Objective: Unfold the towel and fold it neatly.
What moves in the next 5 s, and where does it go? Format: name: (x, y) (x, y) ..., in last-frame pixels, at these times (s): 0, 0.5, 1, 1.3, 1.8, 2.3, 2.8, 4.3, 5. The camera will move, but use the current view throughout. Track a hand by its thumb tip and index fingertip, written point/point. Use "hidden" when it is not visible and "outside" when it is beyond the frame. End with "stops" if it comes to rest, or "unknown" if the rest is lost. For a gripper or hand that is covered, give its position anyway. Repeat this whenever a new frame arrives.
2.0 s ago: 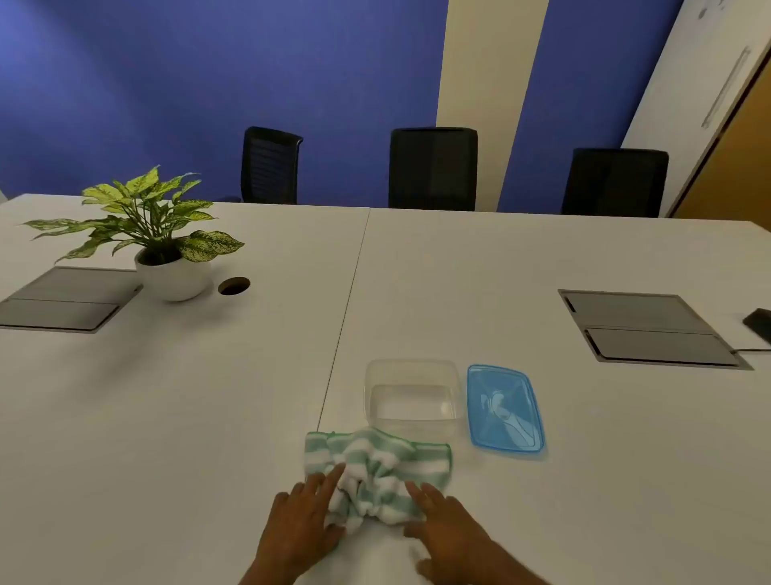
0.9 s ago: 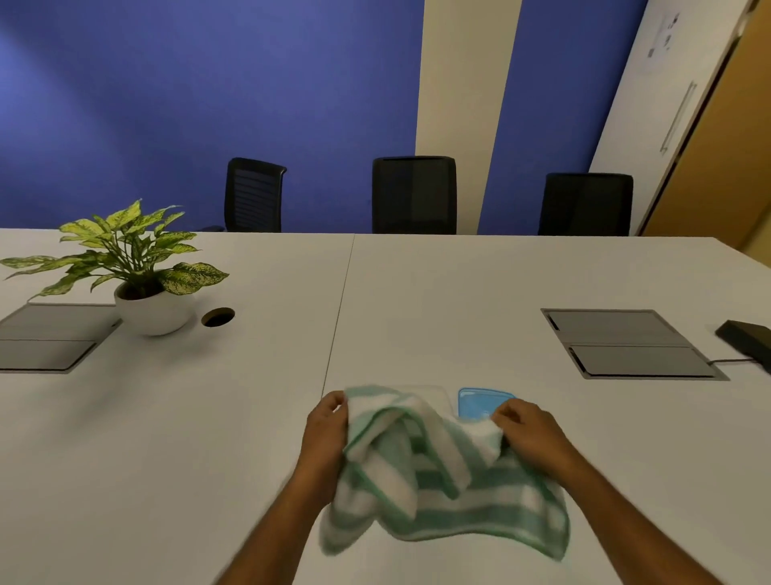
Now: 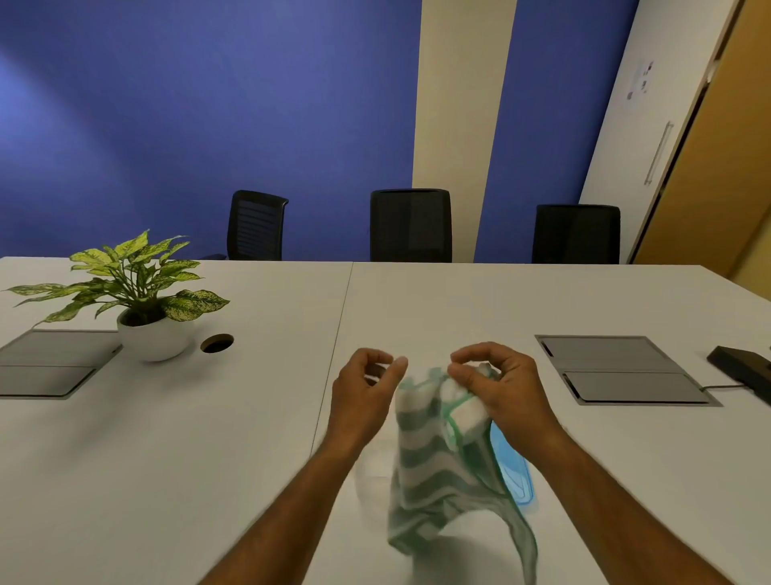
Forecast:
green and white striped towel: (448, 464) (448, 453) (427, 431) (426, 423) (448, 380) (439, 366) (435, 353) (450, 397) (454, 375)
left hand: (401, 356)/(395, 363) (440, 351)/(441, 354) (471, 311)/(467, 303) (464, 300)/(461, 298) (392, 272)/(392, 269) (351, 250)/(347, 249) (314, 214)/(325, 221) (436, 203)/(456, 241) (419, 283)/(394, 250)
right hand: (449, 369)/(453, 363) (485, 312)/(474, 332) (481, 315)/(468, 315) (472, 295)/(474, 290) (520, 238)/(522, 230) (556, 223)/(563, 220) (578, 220)/(573, 213) (441, 220)/(446, 220) (477, 214)/(470, 215)

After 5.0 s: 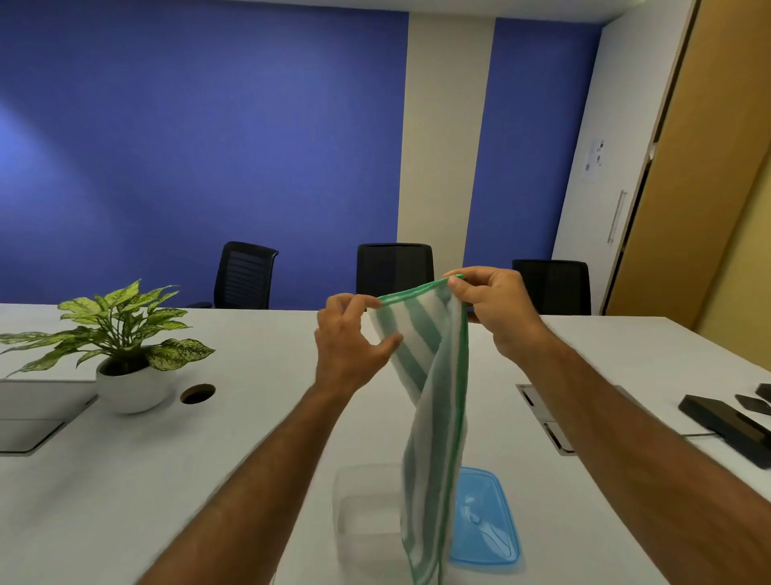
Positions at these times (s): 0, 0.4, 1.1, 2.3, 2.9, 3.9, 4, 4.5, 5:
green and white striped towel: (434, 422) (450, 415) (405, 397) (407, 422) (395, 412) (361, 368) (360, 373) (362, 387) (382, 427)
left hand: (401, 335)/(379, 305) (393, 334)/(380, 313) (371, 270)/(364, 272) (460, 284)/(456, 293) (427, 258)/(421, 270) (337, 196)/(331, 209) (319, 209)/(312, 222) (250, 278)/(250, 291) (253, 341)/(238, 338)
right hand: (450, 276)/(443, 277) (459, 275)/(451, 275) (477, 284)/(475, 283) (458, 310)/(470, 300) (433, 372)/(422, 379) (446, 479)/(440, 476) (458, 481)/(451, 473) (499, 424)/(506, 430) (501, 396)/(496, 404)

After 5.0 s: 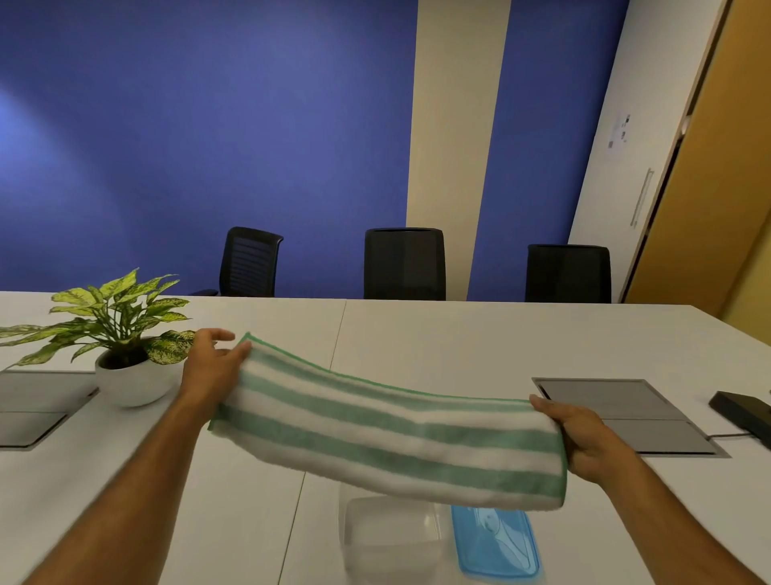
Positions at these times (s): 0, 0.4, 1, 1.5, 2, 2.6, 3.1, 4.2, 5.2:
green and white striped towel: (392, 437) (388, 450) (402, 442) (412, 427) (415, 445) (414, 452) (416, 447) (404, 467) (407, 457)
left hand: (248, 340)/(232, 336) (245, 378)/(269, 374) (273, 437)/(284, 385) (267, 452)/(280, 390) (294, 429)/(304, 376) (397, 413)/(392, 353) (424, 427)/(422, 365) (419, 417)/(440, 339) (404, 386)/(405, 389)
right hand: (525, 403)/(518, 411) (532, 424)/(527, 413) (541, 452)/(529, 412) (572, 452)/(548, 405) (537, 425)/(521, 378) (440, 416)/(436, 354) (419, 420)/(420, 358) (404, 408)/(434, 341) (418, 395)/(429, 389)

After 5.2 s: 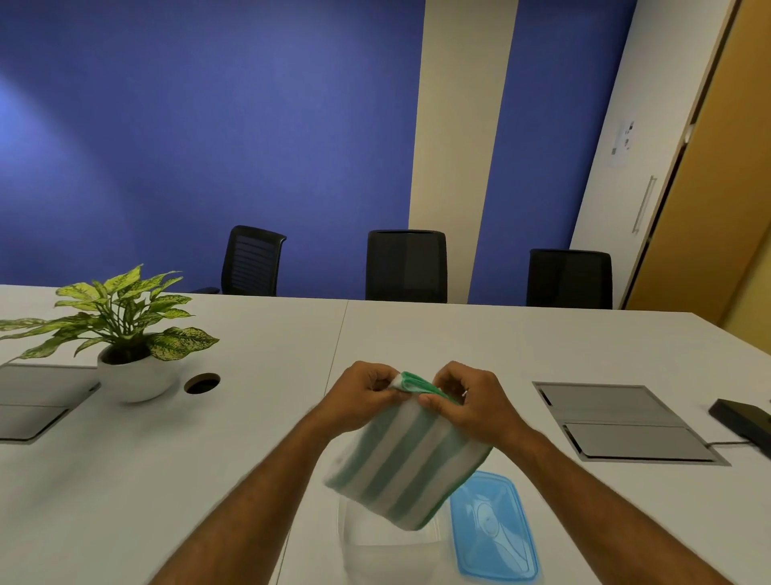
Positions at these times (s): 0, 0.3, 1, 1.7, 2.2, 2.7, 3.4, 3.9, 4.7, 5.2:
green and white striped towel: (410, 456) (411, 456) (436, 417) (435, 422) (429, 417) (437, 413) (437, 413) (435, 420) (436, 435) (435, 430)
left hand: (408, 385)/(409, 389) (426, 391)/(415, 377) (369, 434)/(360, 408) (377, 395)/(364, 385) (357, 373)/(365, 376) (379, 392)/(382, 371) (387, 427)/(377, 370) (376, 455)/(376, 379) (439, 459)/(422, 376) (446, 459)/(435, 377)
right hand: (422, 395)/(433, 389) (420, 383)/(418, 379) (481, 352)/(477, 353) (510, 368)/(511, 372) (510, 389)/(524, 392) (499, 396)/(494, 382) (506, 431)/(493, 371) (504, 438)/(488, 376) (450, 439)/(443, 374) (419, 436)/(426, 373)

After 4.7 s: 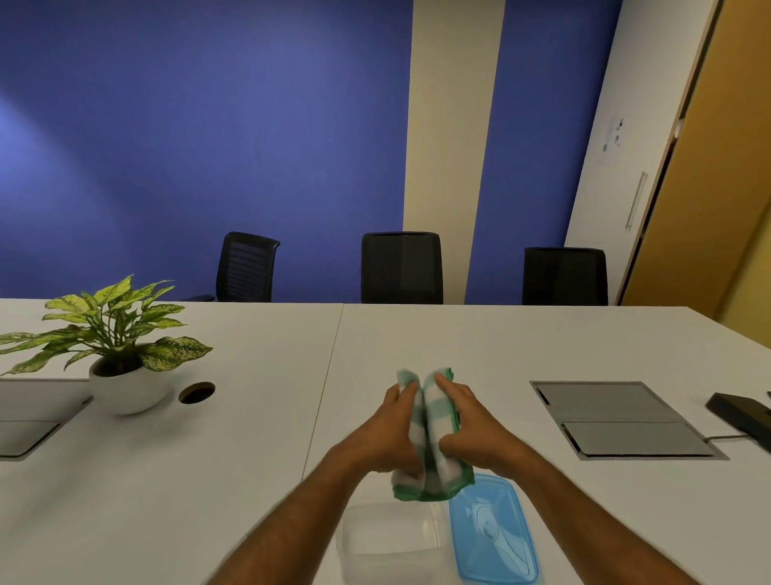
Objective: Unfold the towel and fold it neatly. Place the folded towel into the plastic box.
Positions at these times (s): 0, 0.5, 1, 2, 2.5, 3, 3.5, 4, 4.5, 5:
green and white striped towel: (430, 440) (429, 436) (421, 432) (413, 461) (419, 446) (407, 414) (415, 423) (407, 456) (400, 498) (391, 519)
left hand: (433, 465)/(415, 381) (440, 464)/(428, 382) (444, 417)/(403, 349) (441, 457)/(428, 404) (393, 463)/(397, 421) (373, 398)/(344, 391) (383, 452)/(384, 393) (371, 489)/(378, 426) (367, 523)/(371, 467) (359, 527)/(367, 483)
right hand: (443, 444)/(436, 378) (413, 442)/(419, 378) (435, 427)/(447, 370) (423, 400)/(433, 401) (440, 391)/(462, 404) (445, 414)/(463, 394) (450, 436)/(439, 390) (450, 478)/(432, 420) (438, 514)/(420, 463) (426, 514)/(408, 473)

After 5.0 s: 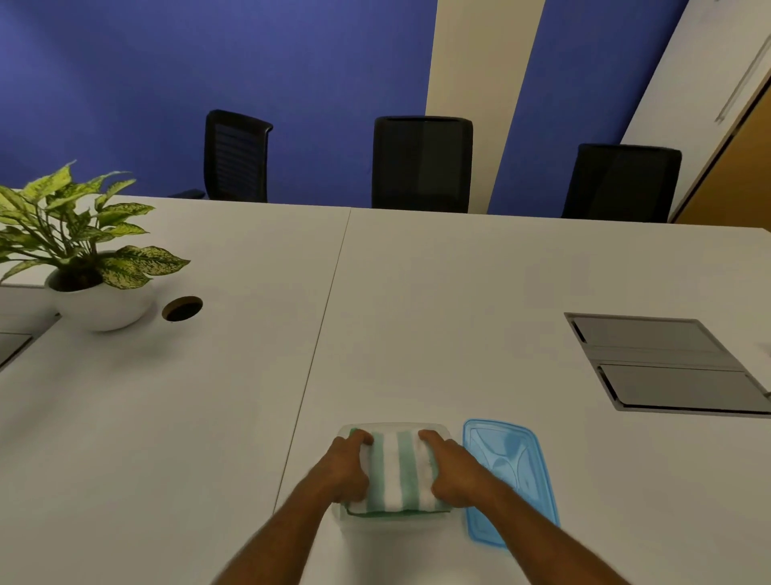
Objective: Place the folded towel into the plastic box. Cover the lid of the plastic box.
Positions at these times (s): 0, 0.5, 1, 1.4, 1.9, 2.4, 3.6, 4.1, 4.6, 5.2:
blue plastic lid: (510, 481) (510, 481) (510, 481) (510, 481) (508, 484) (519, 481) (418, 474) (400, 479) stops
left hand: (359, 490)/(370, 437) (373, 491)/(372, 444) (372, 475)/(372, 436) (489, 460)/(467, 414) (554, 494)/(476, 447) (536, 464)/(478, 458) (371, 442)/(367, 433) (358, 445)/(351, 435) (360, 444)/(343, 445) (359, 443)/(341, 452)
right hand: (440, 481)/(420, 428) (425, 495)/(416, 448) (426, 492)/(418, 442) (512, 445)/(507, 430) (549, 509)/(561, 500) (560, 509)/(562, 486) (462, 460)/(464, 440) (441, 456)/(449, 440) (433, 457)/(442, 449) (433, 458)/(445, 459)

